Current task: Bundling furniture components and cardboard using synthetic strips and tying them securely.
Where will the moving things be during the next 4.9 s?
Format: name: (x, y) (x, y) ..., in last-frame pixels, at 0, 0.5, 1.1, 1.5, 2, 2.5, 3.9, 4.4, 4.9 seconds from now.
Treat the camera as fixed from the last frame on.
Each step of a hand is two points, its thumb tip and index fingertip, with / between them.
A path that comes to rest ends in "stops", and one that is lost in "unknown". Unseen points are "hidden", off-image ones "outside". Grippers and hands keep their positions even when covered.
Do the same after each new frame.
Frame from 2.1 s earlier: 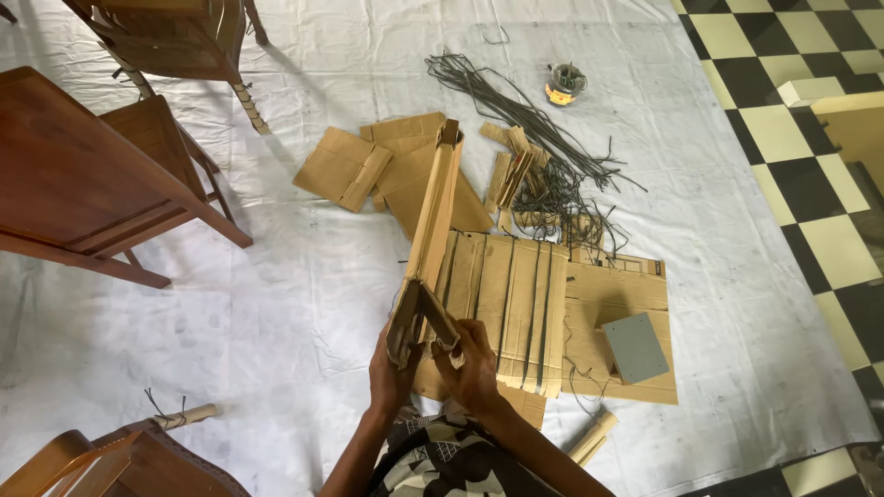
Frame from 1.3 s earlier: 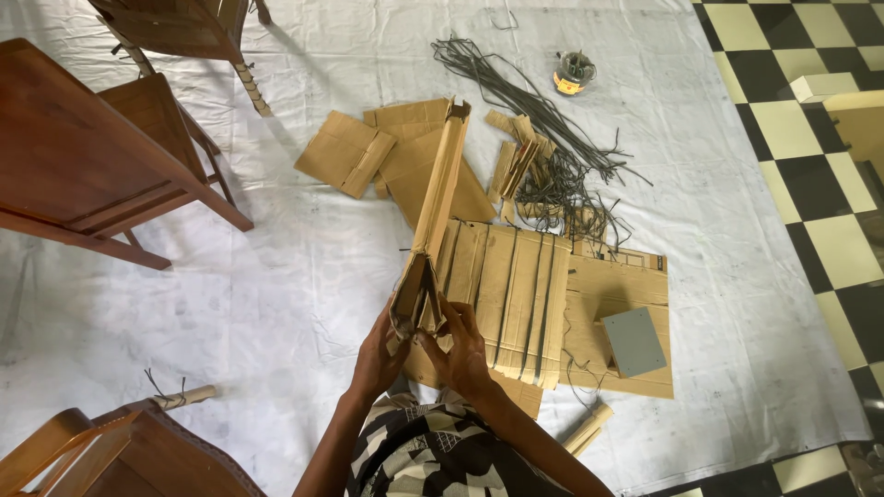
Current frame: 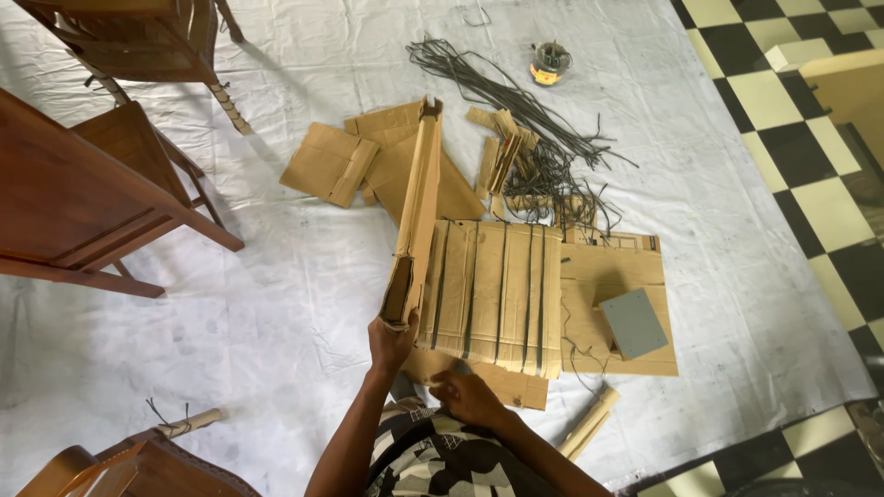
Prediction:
large folded cardboard backrest cover: (416, 218) (414, 220) (427, 271) stops
left hand: (416, 314)/(407, 310) (420, 335)/(402, 318) (352, 469)/(344, 472) (394, 410)/(388, 404) (386, 457)/(379, 457) (458, 440)/(456, 435) (477, 392)/(471, 393) (537, 393)/(534, 404) (570, 392)/(556, 389)
right hand: (433, 394)/(432, 383) (455, 384)/(457, 381) (515, 425)/(515, 429) (506, 425)/(505, 429) (525, 434)/(521, 437) (569, 492)/(567, 493) (605, 474)/(596, 480) (674, 444)/(665, 444) (711, 416)/(700, 416)

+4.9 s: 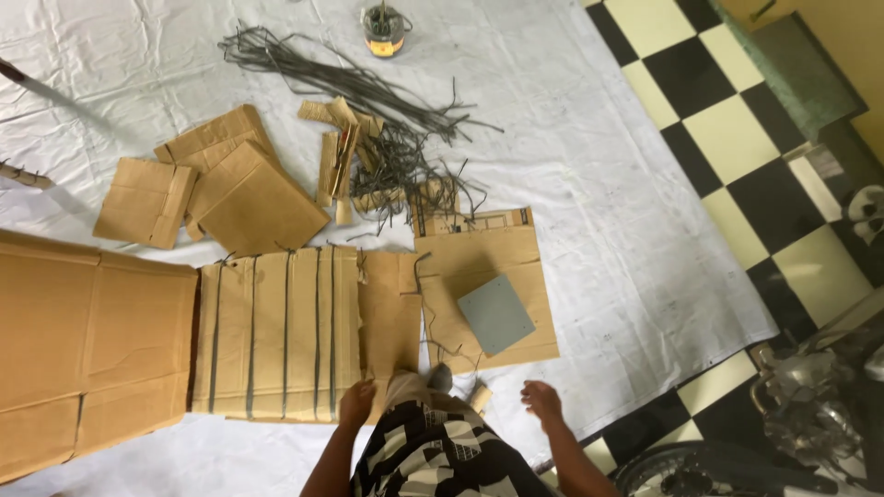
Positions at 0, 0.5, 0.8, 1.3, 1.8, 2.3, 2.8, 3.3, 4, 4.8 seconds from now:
bundle of long dark strips: (348, 86) (348, 86) (348, 86) (348, 86) (348, 86) (348, 86) (348, 86) (348, 86) (348, 86) (341, 47)
left hand: (377, 385)/(371, 382) (384, 387)/(384, 386) (350, 318)/(350, 328) (374, 303)/(370, 316) (420, 302)/(419, 303) (445, 283)/(441, 287) (429, 268)/(427, 273) (418, 203)/(413, 207) (401, 147)/(391, 142) (422, 160)/(405, 158)
right hand: (527, 385)/(523, 385) (518, 396)/(527, 411) (530, 336)/(525, 340) (511, 323)/(510, 323) (550, 218)/(550, 223) (515, 185)/(514, 190) (505, 182)/(506, 190) (457, 145)/(464, 150) (417, 112)/(418, 98) (415, 93)/(425, 86)

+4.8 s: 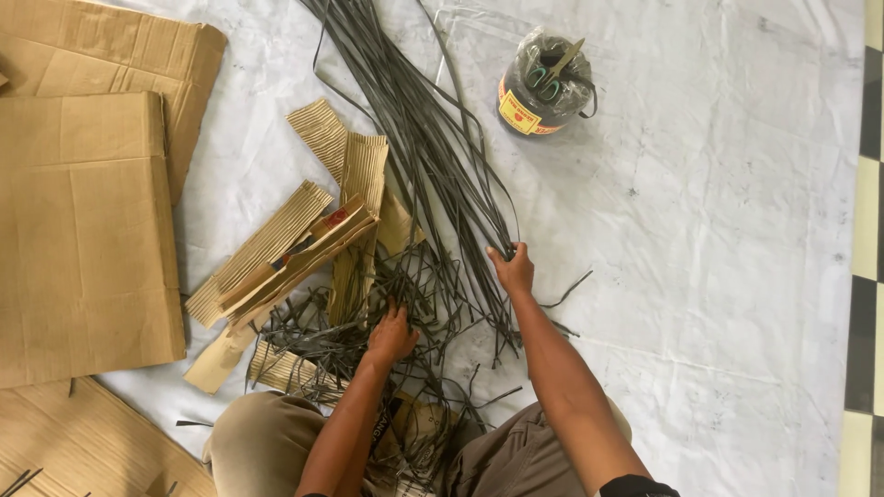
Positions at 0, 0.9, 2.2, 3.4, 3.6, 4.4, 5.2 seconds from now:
bundle of long dark strips: (431, 124) (431, 122) (407, 225) outside outside outside outside
left hand: (416, 334)/(402, 305) (421, 336)/(404, 307) (411, 424)/(421, 410) outside outside outside outside
right hand: (489, 247)/(511, 246) (500, 246)/(512, 252) (497, 386)/(472, 411) outside outside outside outside

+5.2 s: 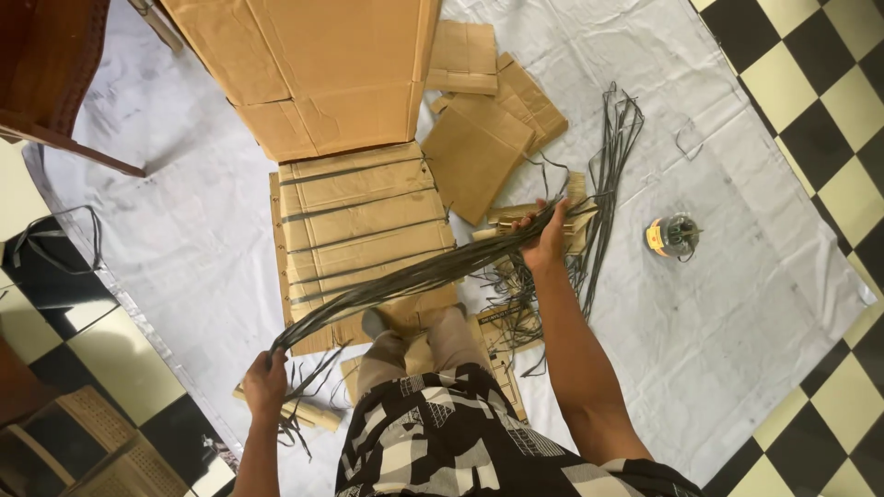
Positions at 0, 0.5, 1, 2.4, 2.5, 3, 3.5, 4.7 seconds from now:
bundle of long dark strips: (414, 276) (406, 233) (406, 191) (379, 143) (378, 141) (368, 171) (353, 169) (413, 177)
left hand: (278, 350)/(285, 361) (279, 309)/(278, 319) (392, 219)/(388, 215) (382, 176)/(371, 182) (382, 176)/(373, 181) (299, 189)/(300, 183) (255, 183)/(264, 186) (207, 212)/(209, 212)
right hand: (569, 200)/(540, 202) (541, 189)/(529, 189) (476, 227)/(466, 230) (322, 191)/(314, 197) (316, 191)/(307, 197) (328, 198)/(323, 202) (321, 196)/(313, 198) (379, 210)/(386, 212)

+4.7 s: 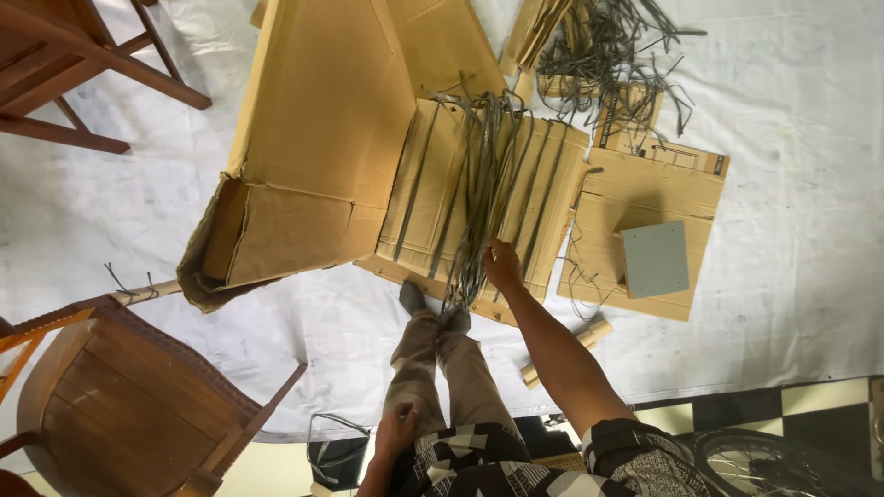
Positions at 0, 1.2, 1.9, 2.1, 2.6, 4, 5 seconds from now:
single dark strip: hidden (417, 369) (317, 303) (307, 272) (324, 241) outside (356, 88)
left hand: (416, 412)/(412, 405) (417, 379)/(419, 374) (273, 322)/(279, 313) (262, 284)/(270, 278) (316, 251)/(296, 212) outside (288, 177)/(300, 156)
right hand: (484, 251)/(486, 243) (448, 365)/(443, 359) (362, 318)/(362, 314) (344, 294)/(343, 298) (334, 247)/(341, 226) outside (334, 171)/(336, 143)

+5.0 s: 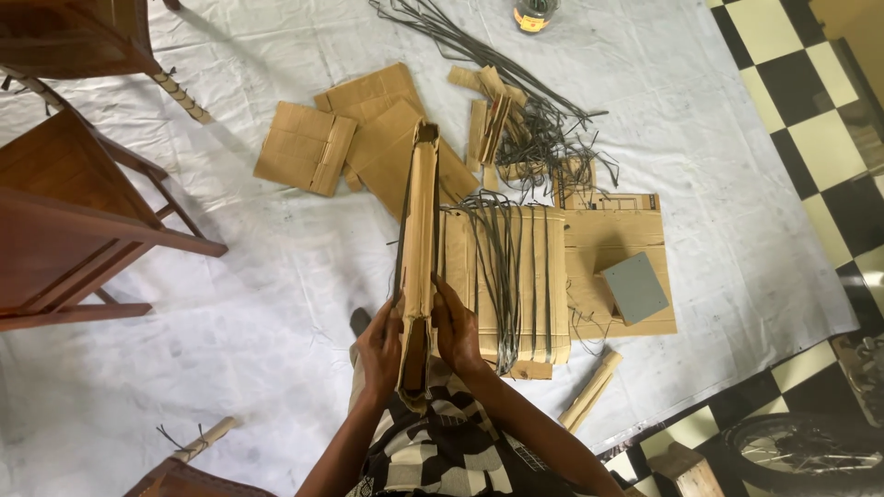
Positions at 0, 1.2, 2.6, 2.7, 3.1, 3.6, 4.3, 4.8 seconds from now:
single dark strip: (437, 228) (425, 390) (421, 395) (422, 399) (416, 403) (410, 393) (414, 383) (417, 389)
left hand: (396, 311)/(401, 291) (427, 416)/(436, 418) (424, 428)/(425, 413) (421, 429)/(421, 410) (410, 410)/(412, 412) (391, 378)/(417, 373) (408, 386)/(418, 383) (419, 403)/(412, 404)
right hand: (439, 297)/(432, 274) (444, 423)/(434, 417) (421, 394)/(421, 388) (422, 397)/(421, 392) (422, 413)/(418, 406) (420, 405)/(420, 403) (425, 394)/(418, 392) (431, 392)/(423, 385)

